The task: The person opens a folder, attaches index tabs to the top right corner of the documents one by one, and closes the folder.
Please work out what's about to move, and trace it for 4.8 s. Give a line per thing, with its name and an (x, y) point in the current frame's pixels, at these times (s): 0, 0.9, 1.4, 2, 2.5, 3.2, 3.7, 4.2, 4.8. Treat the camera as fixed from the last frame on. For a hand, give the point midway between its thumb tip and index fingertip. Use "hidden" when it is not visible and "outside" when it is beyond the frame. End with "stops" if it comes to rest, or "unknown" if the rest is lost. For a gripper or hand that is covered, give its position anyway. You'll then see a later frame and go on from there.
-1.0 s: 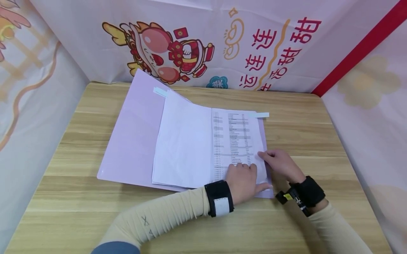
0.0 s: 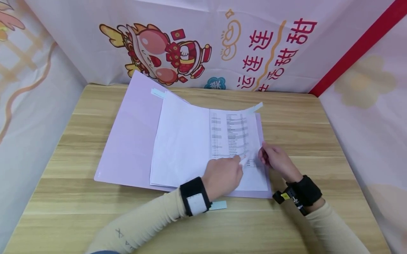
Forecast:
printed sheet with index tab: (229, 145) (195, 139) (181, 141) (174, 143) stops
left hand: (236, 167) (167, 166) (148, 166) (137, 177) (136, 183) (140, 185) (145, 175) stops
right hand: (258, 150) (229, 140) (203, 134) (190, 134) (177, 136) (178, 143) (179, 144) (180, 147) (180, 149)

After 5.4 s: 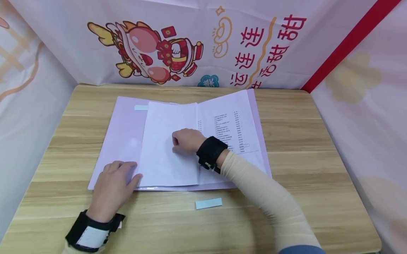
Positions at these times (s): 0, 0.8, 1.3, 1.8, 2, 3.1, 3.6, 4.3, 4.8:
light blue index tab pad: (209, 203) (209, 203) (209, 203) (209, 203) (209, 203) (202, 206) (203, 208) (205, 206) (210, 187)
left hand: (135, 171) (145, 165) (162, 172) (170, 179) (169, 179) unknown
right hand: (172, 148) (175, 150) (190, 164) (204, 187) (205, 198) (201, 208) (201, 210) (202, 209) (206, 190)

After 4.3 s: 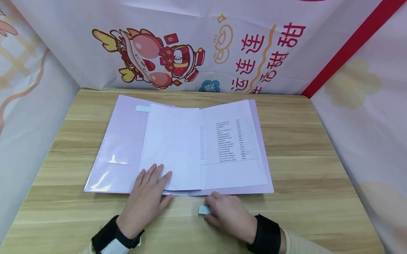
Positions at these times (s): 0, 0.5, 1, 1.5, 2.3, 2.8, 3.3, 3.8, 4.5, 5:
light blue index tab pad: (205, 210) (211, 191) (206, 188) (203, 189) (202, 182) (202, 182) (201, 181) stops
left hand: (170, 185) (173, 185) (190, 186) (194, 188) (188, 183) (187, 184) (186, 182) (185, 180) (187, 183) (190, 180)
right hand: (203, 213) (206, 194) (202, 190) (197, 190) (204, 180) (204, 180) (202, 181) (204, 184) stops

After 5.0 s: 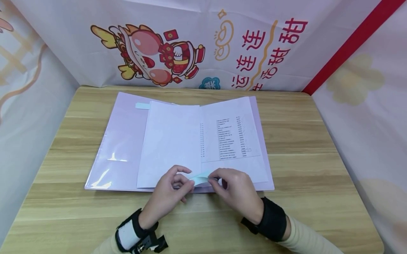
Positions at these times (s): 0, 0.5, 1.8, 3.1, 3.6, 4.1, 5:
light blue index tab pad: (199, 181) (198, 180) (195, 189) stops
single light blue index tab: (203, 175) (205, 173) (202, 188) (206, 188) (207, 187) (209, 187) (220, 175)
left hand: (191, 178) (193, 178) (196, 189) (192, 191) stops
right hand: (206, 181) (206, 180) (205, 185) (210, 184) (214, 182) (217, 181) (226, 171)

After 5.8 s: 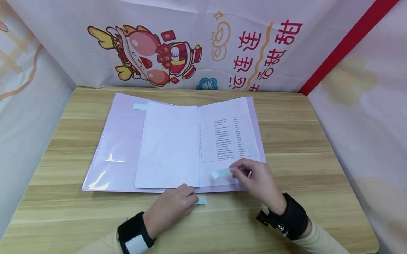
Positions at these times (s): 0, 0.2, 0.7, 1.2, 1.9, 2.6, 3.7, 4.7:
light blue index tab pad: (200, 201) (201, 203) (199, 205) (197, 207) stops
single light blue index tab: (222, 173) (221, 173) (221, 174) (221, 173) (227, 170) (247, 143) (248, 105) (244, 114)
left hand: (192, 202) (191, 204) (191, 207) (191, 211) (193, 210) (204, 156) (239, 121) (235, 125)
right hand: (228, 170) (228, 170) (228, 171) (228, 171) (233, 168) (253, 140) (251, 104) (246, 112)

